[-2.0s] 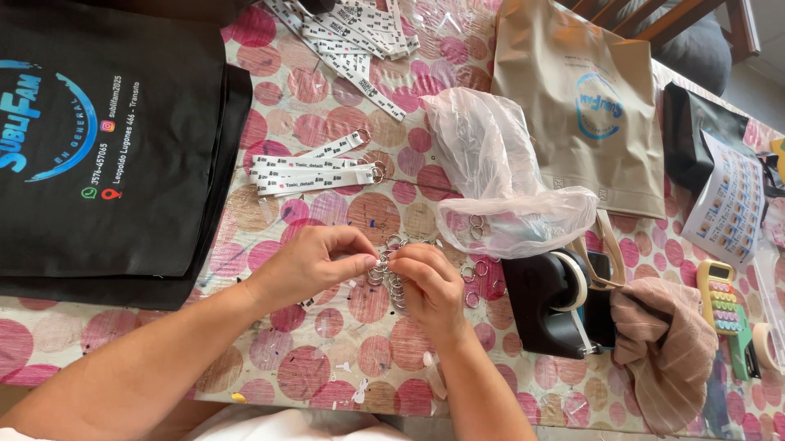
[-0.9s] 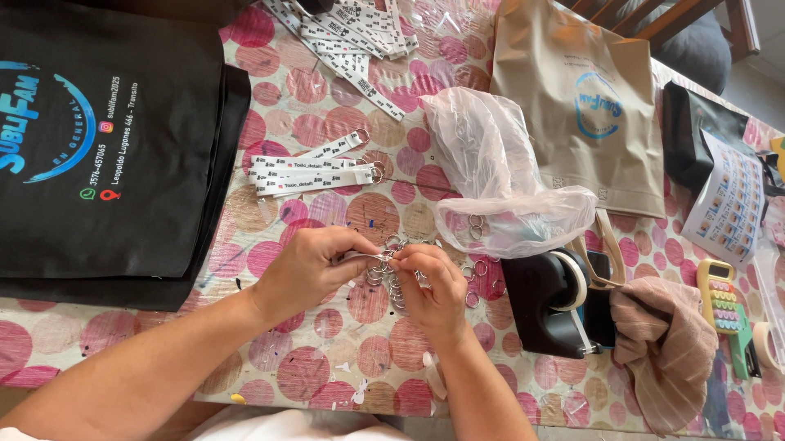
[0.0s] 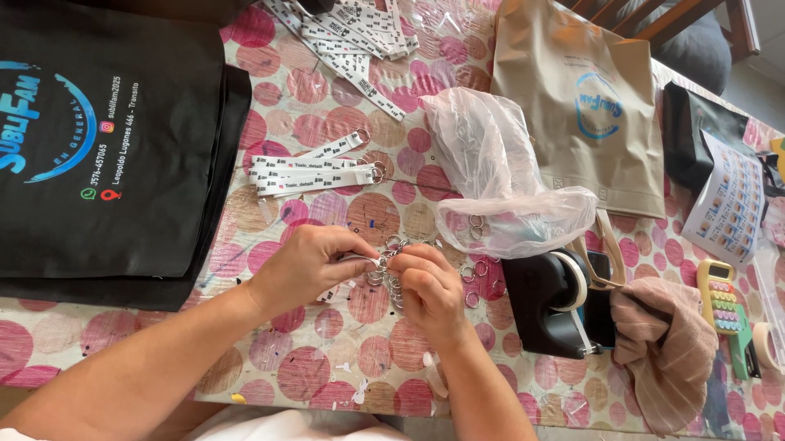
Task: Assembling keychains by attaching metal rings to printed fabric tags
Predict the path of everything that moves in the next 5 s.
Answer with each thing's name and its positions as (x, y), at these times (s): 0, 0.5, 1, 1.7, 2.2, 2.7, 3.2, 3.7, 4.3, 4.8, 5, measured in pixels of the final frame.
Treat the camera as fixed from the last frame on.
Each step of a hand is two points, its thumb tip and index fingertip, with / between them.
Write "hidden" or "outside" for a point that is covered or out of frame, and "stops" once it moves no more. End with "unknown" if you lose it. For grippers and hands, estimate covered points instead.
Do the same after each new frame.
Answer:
white printed fabric strap: (348, 258) (347, 266) (343, 262) (334, 267) (337, 273) (336, 184) (319, 166) stops
metal key ring: (383, 262) (381, 269) (379, 259) (376, 257) (379, 254) (399, 173) (368, 156) stops
white printed fabric strap: (368, 91) (368, 91) (368, 91) (368, 91) (368, 91) (368, 91) (359, 80) (344, 239) (336, 248) (355, 245) (358, 243)
left hand: (368, 267)/(377, 262) (370, 273)/(380, 270) (369, 264)/(377, 261) (369, 262)/(372, 254) (372, 252)/(376, 249) (312, 193)/(312, 210) (281, 179)/(272, 151) (355, 251)/(366, 216) (356, 252)/(367, 247) stops
right hand: (398, 266)/(400, 282) (389, 270)/(395, 283) (388, 265)/(387, 261) (390, 260)/(377, 254) (388, 256)/(384, 248) (397, 175)/(397, 162) (393, 116)/(393, 113) (363, 244)/(352, 232) (413, 248)/(409, 241) (418, 265)/(414, 259) (426, 258)/(419, 248)

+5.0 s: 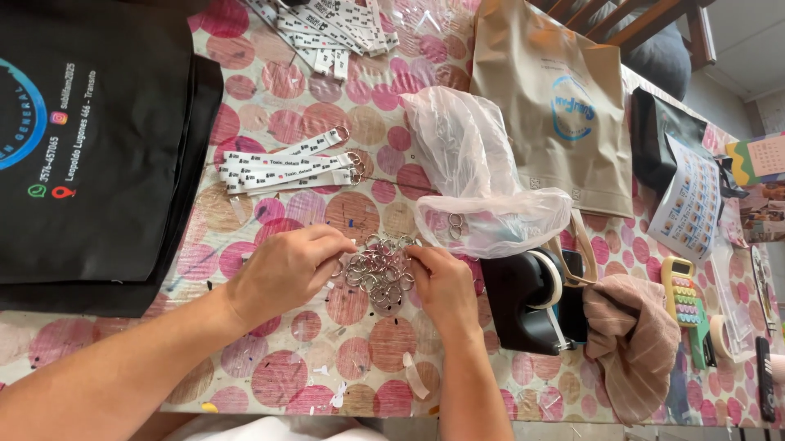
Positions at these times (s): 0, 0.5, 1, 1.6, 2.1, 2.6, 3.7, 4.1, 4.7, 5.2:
white printed fabric strap: (346, 249) (355, 259) (355, 261) (355, 261) (355, 261) hidden hidden (351, 262) (338, 263) (344, 260)
metal key ring: (404, 249) (365, 261) (363, 267) (363, 267) (366, 262) (365, 260) (362, 259) (361, 266) (364, 263) (373, 260)
left hand: (340, 256)/(351, 253) (351, 271)/(355, 270) (351, 271)/(354, 273) (354, 270)/(354, 274) (354, 262)/(363, 256) (348, 267)/(346, 273) (352, 266)/(356, 264) (352, 264)/(349, 269) (357, 261)/(353, 267) (351, 264)/(369, 260)
right hand: (412, 262)/(405, 251) (368, 281)/(364, 270) (375, 279)/(364, 272) (376, 275)/(370, 270) (379, 271)/(374, 264) (370, 270)/(365, 263) (370, 270)/(367, 257) (370, 276)/(367, 272) (372, 277)/(370, 273) (386, 271)/(380, 264)

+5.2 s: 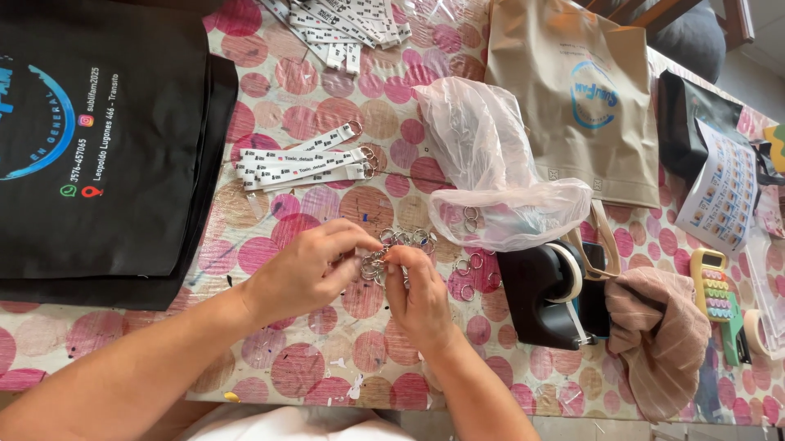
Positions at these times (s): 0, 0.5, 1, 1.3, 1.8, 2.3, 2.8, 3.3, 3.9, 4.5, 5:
left hand: (360, 258)/(379, 254) (362, 255)/(374, 250) (361, 256)/(372, 256) (356, 253)/(370, 256) (349, 253)/(373, 257) (364, 260)/(377, 262) (361, 261)/(371, 257) (360, 260)/(373, 262) (360, 262)/(370, 267) (371, 258)/(362, 236) (373, 260)/(366, 243)
right hand: (396, 264)/(390, 257) (388, 263)/(382, 255) (385, 265)/(379, 258) (383, 266)/(377, 258) (380, 268)/(375, 260) (381, 270)/(376, 263) (384, 272)/(379, 265) (383, 272)/(379, 265) (379, 277)/(378, 272) (386, 267)/(386, 254) (386, 265)/(387, 260)

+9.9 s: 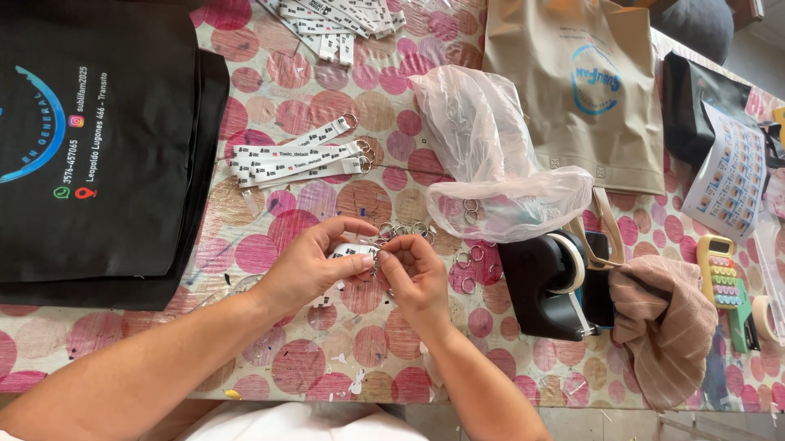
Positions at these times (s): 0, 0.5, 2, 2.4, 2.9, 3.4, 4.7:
left hand: (372, 260)/(374, 229) (369, 257)/(370, 227) (366, 255)/(373, 251) (367, 248)/(373, 244) (362, 252)/(370, 247) (362, 254)/(372, 249) (365, 257)/(374, 253)
right hand: (381, 253)/(382, 250) (380, 259)/(379, 253) (390, 255)/(382, 250) (380, 259)/(391, 248) (390, 252)/(392, 236) (391, 251)/(387, 247) (392, 256)/(390, 254)

